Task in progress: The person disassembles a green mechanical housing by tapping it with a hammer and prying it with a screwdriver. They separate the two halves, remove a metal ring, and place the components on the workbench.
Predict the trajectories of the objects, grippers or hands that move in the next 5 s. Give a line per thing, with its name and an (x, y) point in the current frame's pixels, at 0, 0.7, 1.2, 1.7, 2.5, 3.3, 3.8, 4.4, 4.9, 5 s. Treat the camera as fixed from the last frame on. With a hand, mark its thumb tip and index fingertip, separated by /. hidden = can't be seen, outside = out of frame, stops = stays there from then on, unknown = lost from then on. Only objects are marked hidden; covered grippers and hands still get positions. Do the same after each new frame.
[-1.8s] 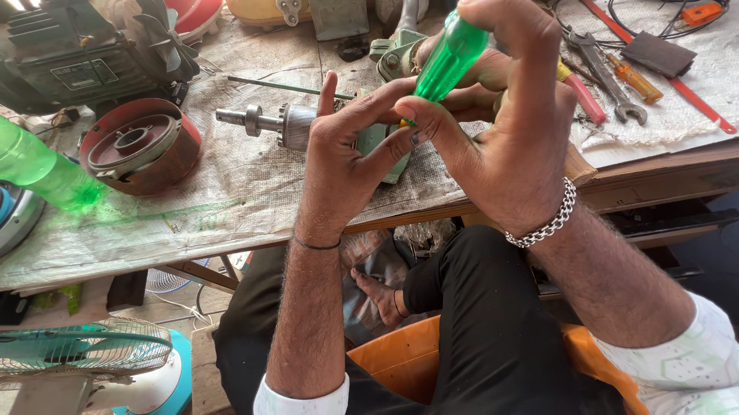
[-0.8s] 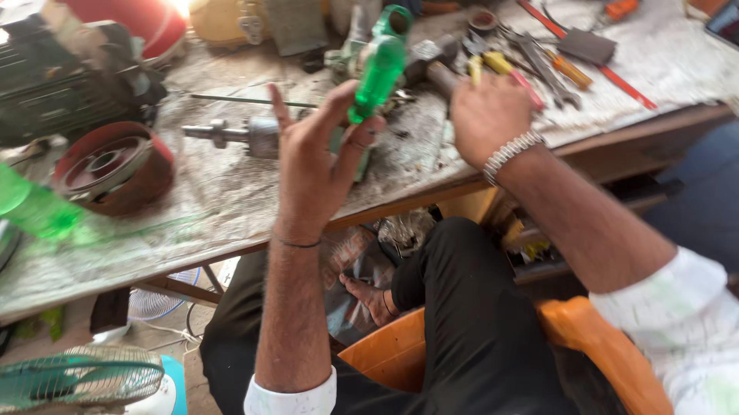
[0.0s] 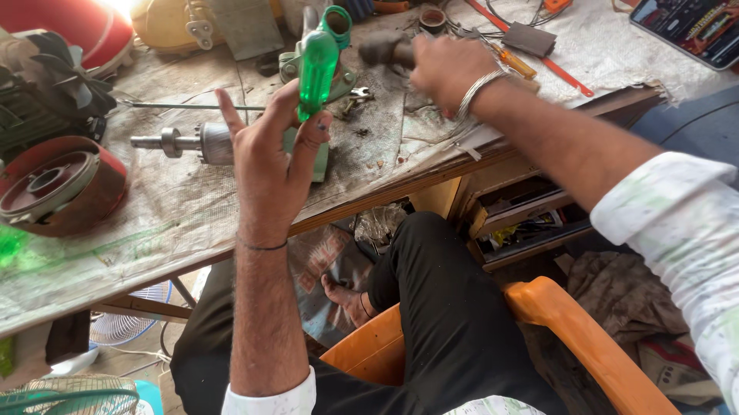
green-handled screwdriver: (314, 90) (298, 91) (305, 101) (315, 99) (305, 114) (292, 105) (307, 108) (321, 129) (315, 114) (319, 116)
hammer with wooden handle: (425, 58) (383, 58) (338, 59) (375, 86) (421, 119) (449, 110) (482, 125) (476, 82) (557, 101) (553, 109)
left hand: (323, 113)/(315, 84) (308, 111)/(299, 82) (319, 118)/(310, 86) (322, 121)/(314, 92) (314, 128)/(308, 113) (306, 129)/(304, 103) (315, 130)/(315, 114) (325, 137)/(324, 117) stops
right hand: (397, 53)/(403, 33) (461, 55)/(469, 59) (418, 161)/(418, 129) (428, 136)/(423, 92) (405, 138)/(387, 90) (459, 82)/(441, 89) (508, 110)/(473, 122) (463, 116)/(460, 78) (474, 60)/(468, 61) (459, 73)/(455, 65)

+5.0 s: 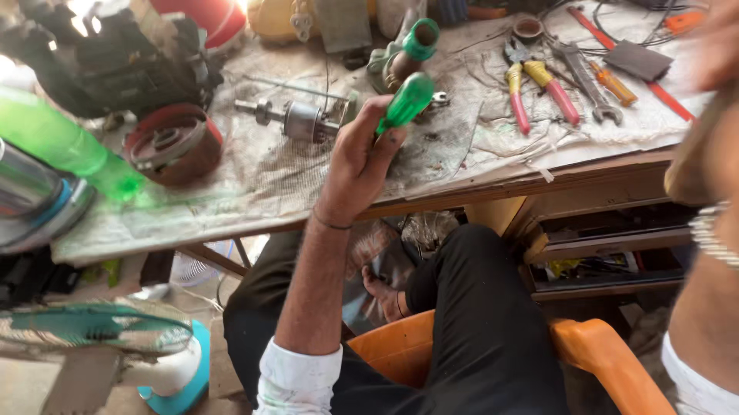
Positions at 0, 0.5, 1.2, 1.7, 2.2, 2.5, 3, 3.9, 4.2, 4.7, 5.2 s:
green-handled screwdriver: (402, 108) (384, 113) (314, 99) (319, 91) (374, 103) (396, 111) (488, 86) (587, 39) stops
hammer with wooden handle: (710, 136) (517, 44) (557, 123) (529, 121) stops
green pump housing with rotor shaft and pipes: (385, 98) (385, 98) (385, 98) (385, 98) (385, 98) (385, 98) (385, 98) (365, 116) (370, 112) (347, 115) (339, 114)
left hand: (398, 133)/(402, 115) (395, 128)/(402, 109) (321, 120)/(342, 101) (309, 108)/(337, 89) (366, 115)/(394, 97) (389, 120)/(414, 102) (343, 122)/(329, 123) (373, 156)/(351, 143) (373, 93)/(336, 75) (349, 102)/(341, 95) (357, 162)/(335, 138)
right hand: (584, 76)/(578, 67) (520, 71)/(531, 55) (512, 120)/(534, 90) (450, 118)/(457, 102) (443, 153)/(437, 136) (452, 161)/(440, 149) (537, 89)/(536, 89) (422, 150)/(446, 109) (373, 91)/(406, 57) (362, 65)/(375, 80) (369, 103)/(380, 103)

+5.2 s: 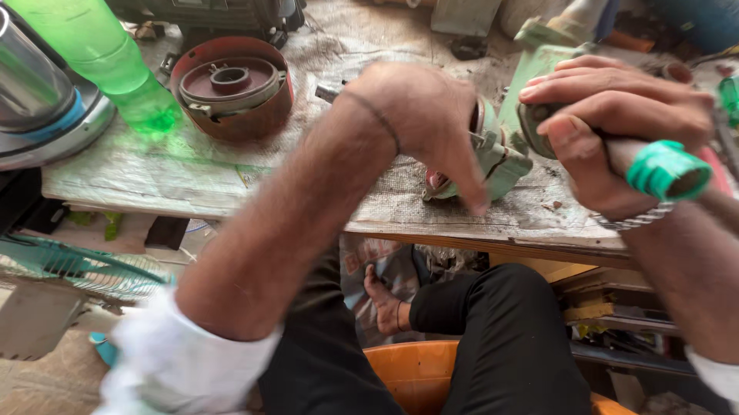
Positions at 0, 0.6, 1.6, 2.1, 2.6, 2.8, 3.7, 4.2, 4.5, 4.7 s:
hammer with wooden handle: (693, 193) (693, 193) (693, 193) (693, 193) (705, 178) outside (738, 204) outside (679, 167) outside
green pump housing with rotor shaft and pipes: (508, 133) (499, 138) (539, 170) (533, 164) (522, 150) (508, 140) (510, 150) (500, 136) (491, 131) (473, 132)
left hand: (470, 192)/(437, 147) (443, 216)/(434, 116) (439, 207)/(472, 108) (442, 231)/(472, 121) (447, 218)/(471, 108) (442, 209)/(452, 110) (439, 229)/(457, 106) (444, 221)/(457, 97) (435, 216)/(423, 120) (438, 213)/(416, 121)
right hand: (546, 126)/(550, 129) (501, 201)/(509, 161) (615, 58)/(564, 71) (623, 103)/(622, 105) (667, 180)/(679, 196) outside/(688, 180) (729, 204)/(653, 215) outside/(683, 207) (661, 179)/(619, 183) (735, 172)/(661, 199)

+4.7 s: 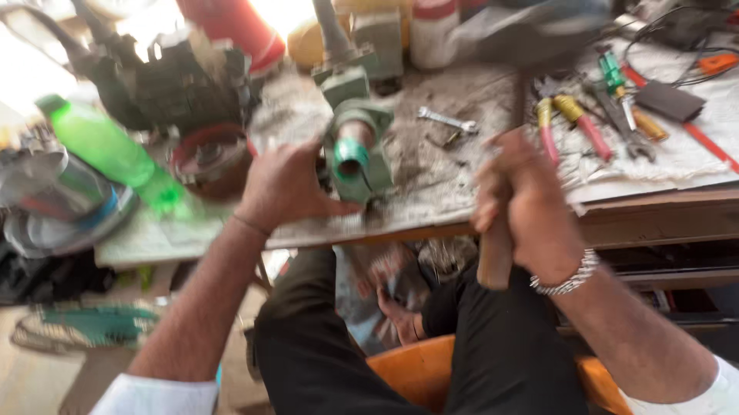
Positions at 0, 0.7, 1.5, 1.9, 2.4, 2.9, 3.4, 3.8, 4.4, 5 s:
hammer with wooden handle: (516, 127) (514, 128) (550, 126) (474, 126) (478, 115) (453, 131) (436, 123) (474, 113) (526, 117) (541, 126)
green pump housing with rotor shaft and pipes: (358, 148) (359, 141) (369, 142) (375, 144) (369, 145) (354, 146) (352, 147) (368, 144) (359, 139) (347, 130)
left hand: (360, 211)/(330, 150) (355, 199)/(330, 139) (367, 204)/(340, 127) (368, 209)/(344, 132) (365, 209)/(341, 126) (359, 205)/(334, 132) (359, 205)/(331, 137) (359, 207)/(336, 142) (362, 199)/(330, 141) (355, 183)/(329, 131)
right hand: (529, 130)/(505, 161) (515, 122)/(496, 146) (549, 136)/(524, 145) (483, 125)/(473, 144) (490, 104)/(470, 122) (475, 125)/(465, 145) (451, 120)/(440, 139) (486, 88)/(474, 108) (526, 134)/(543, 113) (480, 159)/(477, 156)

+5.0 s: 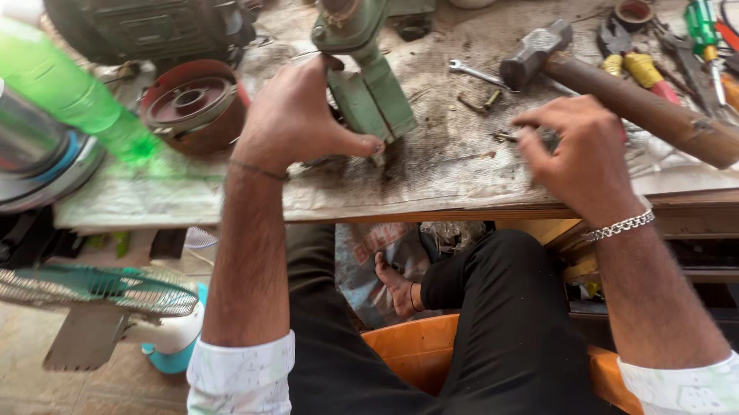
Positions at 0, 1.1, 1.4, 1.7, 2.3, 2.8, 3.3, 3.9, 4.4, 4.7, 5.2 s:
green-handled screwdriver: (704, 39) (712, 37) outside (710, 36) (495, 157) (475, 180) (396, 180) (386, 193) (417, 171) (375, 195) (364, 227)
green pump housing with rotor shaft and pipes: (365, 81) (389, 81) (406, 84) (400, 84) (377, 90) (374, 88) stops
left hand: (370, 150)/(341, 80) (396, 147)/(351, 50) (402, 157)/(375, 43) (395, 152)/(363, 48) (391, 145)/(331, 55) (394, 137)/(332, 59) (384, 126)/(327, 58) (389, 125)/(356, 68) (397, 138)/(347, 59) (352, 100)/(347, 51) (380, 124)/(351, 61)
right hand: (525, 130)/(520, 126) (695, 65)/(726, 54) (734, 6)/(735, 13) (652, 53)/(659, 43) (467, 145)/(481, 132) (447, 157)/(449, 154) (360, 159)/(389, 151) (342, 193)/(373, 162) (381, 156)/(389, 141) (343, 172)/(370, 184) (334, 205)/(361, 217)

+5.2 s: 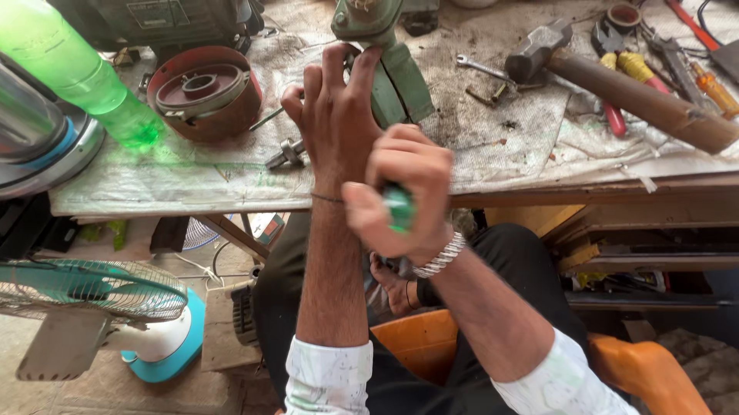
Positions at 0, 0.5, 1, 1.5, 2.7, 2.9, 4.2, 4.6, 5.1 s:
green-handled screwdriver: (397, 201) (389, 205) (468, 180) (472, 167) (452, 190) (453, 191) (416, 152) (405, 144) hidden
left hand: (395, 110)/(371, 45) (409, 120)/(374, 49) (411, 129)/(371, 55) (417, 126)/(372, 53) (409, 134)/(375, 49) (405, 142)/(373, 54) (401, 142)/(359, 49) (382, 124)/(354, 58) (398, 150)/(350, 58)
right hand: (360, 183)/(385, 197) (358, 232)/(380, 223) (464, 190)/(464, 161) (473, 183)/(474, 140) (455, 202)/(449, 161) (454, 203)/(450, 165) (416, 166)/(418, 111) (393, 152)/(403, 101) (450, 91)/(484, 28)

